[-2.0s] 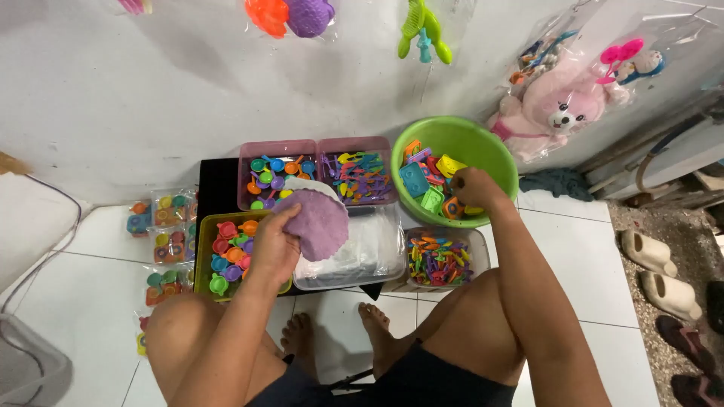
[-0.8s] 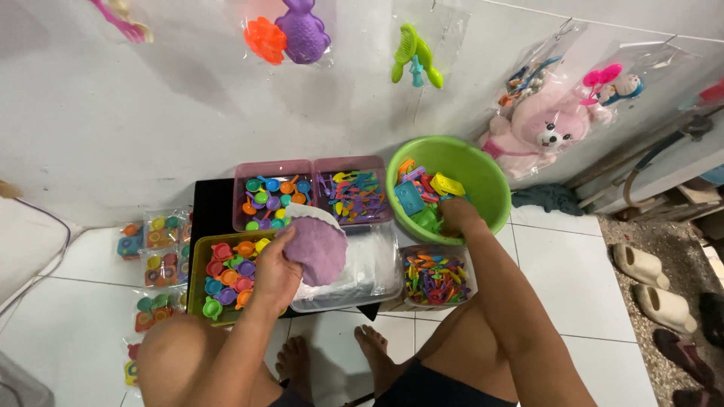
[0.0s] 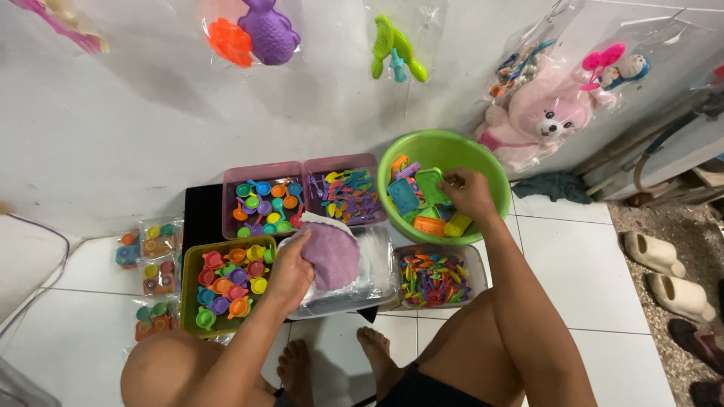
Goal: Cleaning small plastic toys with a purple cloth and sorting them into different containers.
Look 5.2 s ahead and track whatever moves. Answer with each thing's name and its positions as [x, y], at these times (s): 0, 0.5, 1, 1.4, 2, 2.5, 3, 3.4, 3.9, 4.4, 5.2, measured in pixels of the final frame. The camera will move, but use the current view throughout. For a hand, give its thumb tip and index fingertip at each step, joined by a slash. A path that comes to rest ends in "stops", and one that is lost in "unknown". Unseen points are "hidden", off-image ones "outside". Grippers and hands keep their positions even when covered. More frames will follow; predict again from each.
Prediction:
purple cloth: [330, 253] [352, 247] [358, 262] [330, 235] [324, 235] [324, 227] [320, 238] [321, 243] [321, 245] [324, 233] [317, 235]
green toy stove: [431, 187] [327, 248] [316, 274] [307, 265] [309, 270] [310, 254] [301, 261] [303, 260] [314, 281] [323, 266] [316, 269]
left hand: [308, 230]/[315, 227] [333, 246]/[332, 243] [322, 277]/[327, 269] [301, 252]/[319, 250] [294, 252]/[330, 252] [311, 260]/[309, 231] [296, 254]/[296, 230] [296, 249]/[302, 230] [303, 250]/[310, 237] [326, 268]/[317, 240] [321, 265]/[312, 237]
right hand: [440, 189]/[445, 179] [345, 259]/[335, 248] [365, 244]/[372, 247] [338, 287]/[323, 252] [333, 279]/[318, 261] [323, 278]/[322, 242] [306, 301]/[310, 257] [312, 307]/[319, 269] [317, 303]/[319, 270] [326, 289]/[329, 246] [319, 292]/[324, 244]

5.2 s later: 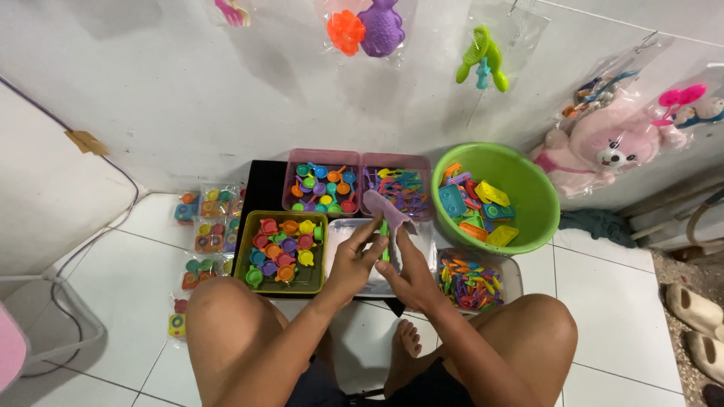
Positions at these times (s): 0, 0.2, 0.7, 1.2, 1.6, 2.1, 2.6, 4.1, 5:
purple cloth: [386, 210] [386, 216] [395, 214] [391, 219] [391, 222] [368, 232] [376, 233] [395, 224] [373, 233]
green toy stove: [384, 240] [382, 254] [375, 241] [369, 241] [369, 238] [360, 236] [353, 234] [370, 243] [349, 233]
left hand: [386, 238]/[381, 212] [383, 239]/[379, 212] [374, 237]/[378, 215] [365, 232]/[368, 213] [367, 224]/[372, 206] [347, 217]/[354, 214] [344, 218]/[356, 221] [364, 229]/[377, 209] [337, 216]/[344, 208]
right hand: [380, 263]/[389, 220] [378, 271]/[385, 228] [377, 260]/[390, 226] [365, 267]/[377, 239] [365, 271]/[378, 243] [345, 287]/[356, 256] [353, 286]/[366, 263] [371, 270]/[388, 233] [352, 283]/[360, 259]

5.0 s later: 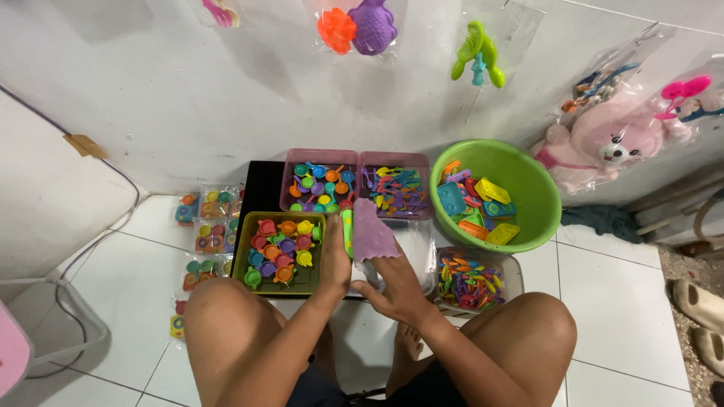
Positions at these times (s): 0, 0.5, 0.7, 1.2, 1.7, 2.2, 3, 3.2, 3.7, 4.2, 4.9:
purple cloth: [371, 232] [368, 234] [361, 237] [372, 239] [383, 236] [397, 233] [402, 234] [402, 235] [393, 234] [393, 228] [375, 236]
green toy stove: [347, 232] [343, 230] [341, 229] [345, 233] [351, 234] [371, 233] [376, 256] [375, 257] [368, 260] [362, 263] [360, 226]
left hand: [335, 215]/[343, 206] [329, 218]/[364, 216] [324, 207]/[339, 206] [328, 212]/[330, 213] [332, 216]/[339, 210] [368, 235]/[371, 216] [374, 226]/[397, 241] [370, 229]/[395, 237] [376, 230]/[391, 249] [345, 223]/[376, 224] [338, 209]/[370, 225]
right hand: [350, 282]/[357, 258] [346, 284]/[359, 259] [347, 286]/[354, 264] [369, 255]/[364, 262] [377, 252]/[373, 250] [387, 239]/[389, 239] [394, 240]/[393, 239] [395, 238]/[392, 238] [388, 239]/[392, 239] [372, 253]/[370, 247] [363, 266]/[355, 256]

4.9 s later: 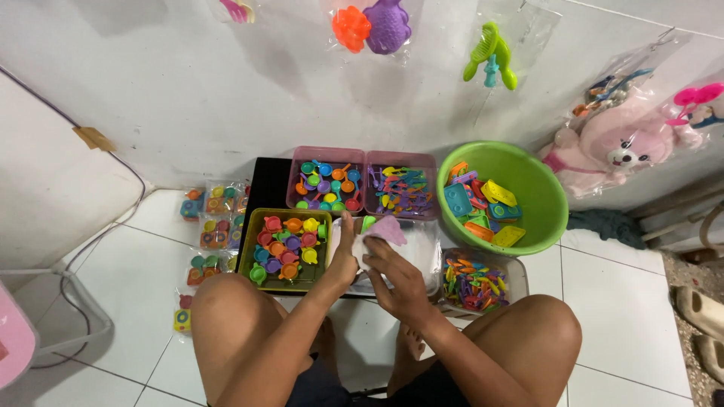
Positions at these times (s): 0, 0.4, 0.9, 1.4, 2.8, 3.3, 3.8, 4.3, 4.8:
purple cloth: [382, 235] [375, 228] [358, 247] [372, 237] [397, 222] [390, 222] [391, 221] [388, 227] [387, 227]
green toy stove: [368, 225] [363, 259] [350, 222] [340, 229] [375, 246] [374, 244] [371, 252] [373, 259] [371, 261]
left hand: [346, 207]/[377, 225] [355, 235]/[349, 215] [328, 216]/[344, 219] [316, 213]/[339, 220] [356, 228]/[383, 234] [363, 229]/[389, 225] [358, 231]/[377, 223] [361, 228]/[363, 216] [354, 226]/[374, 218]
right hand: [370, 265]/[363, 255] [374, 256]/[367, 246] [363, 272]/[355, 263] [367, 267]/[358, 262] [399, 245]/[396, 238] [394, 252]/[388, 244] [388, 251]/[381, 241] [391, 245]/[385, 235] [384, 253]/[377, 245]

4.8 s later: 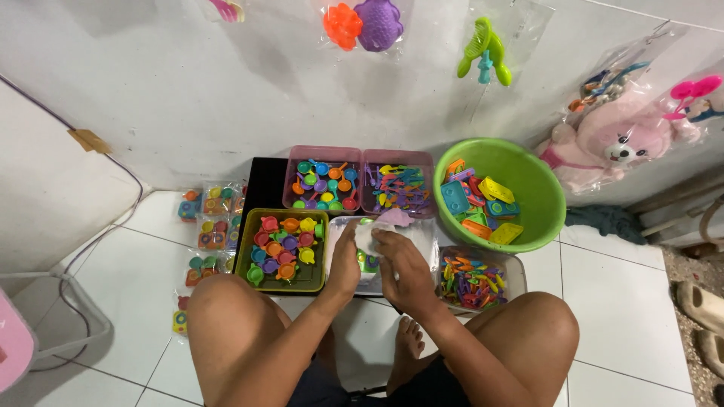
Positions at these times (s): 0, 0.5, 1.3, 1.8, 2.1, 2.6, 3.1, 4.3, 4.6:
purple cloth: [382, 226] [372, 238] [354, 246] [370, 251] [394, 243] [359, 234] [375, 220] stops
green toy stove: [368, 260] [359, 228] [355, 224] [337, 214] [346, 226] [360, 241] [372, 254] [369, 253] [371, 248]
left hand: [351, 225]/[371, 217] [342, 217]/[359, 207] [345, 226]/[349, 205] [343, 218]/[337, 204] [330, 214]/[330, 199] [354, 227]/[362, 215] [366, 230]/[363, 218] [367, 241]/[370, 259] [381, 240]/[374, 265]
right hand: [380, 252]/[373, 244] [373, 260]/[364, 251] [365, 267]/[356, 258] [389, 253]/[381, 251] [426, 235]/[423, 230] [369, 265]/[366, 265] [384, 245]/[381, 241] stops

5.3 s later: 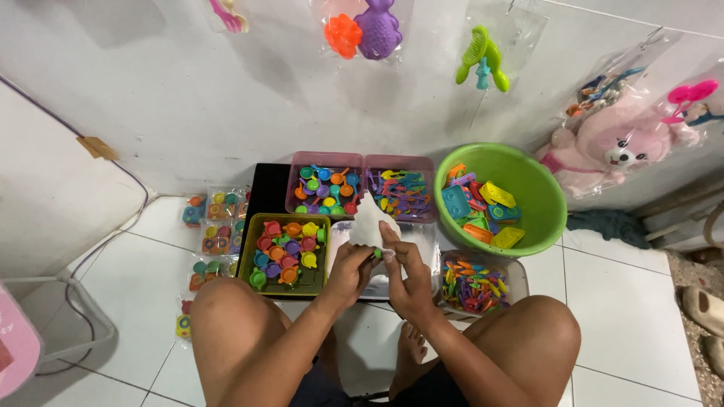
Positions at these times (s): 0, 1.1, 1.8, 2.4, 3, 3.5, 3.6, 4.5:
purple cloth: [370, 224] [382, 224] [377, 220] [359, 237] [446, 243] [396, 240] [382, 244] [325, 209]
green toy stove: [376, 253] [360, 236] [368, 248] [372, 226] [381, 268] [376, 265] [375, 264] [364, 256]
left hand: [376, 245]/[370, 263] [353, 230]/[367, 216] [361, 249]/[374, 242] [345, 231]/[356, 221] [384, 263]/[380, 256] [385, 243]/[385, 229] [377, 233]/[375, 220] [313, 185]/[319, 185]
right hand: [388, 252]/[381, 250] [392, 256]/[388, 250] [393, 245]/[388, 244] [381, 262]/[375, 260] [484, 222]/[469, 226] [426, 232]/[427, 213] [409, 236]/[416, 215] [408, 197]/[406, 192]

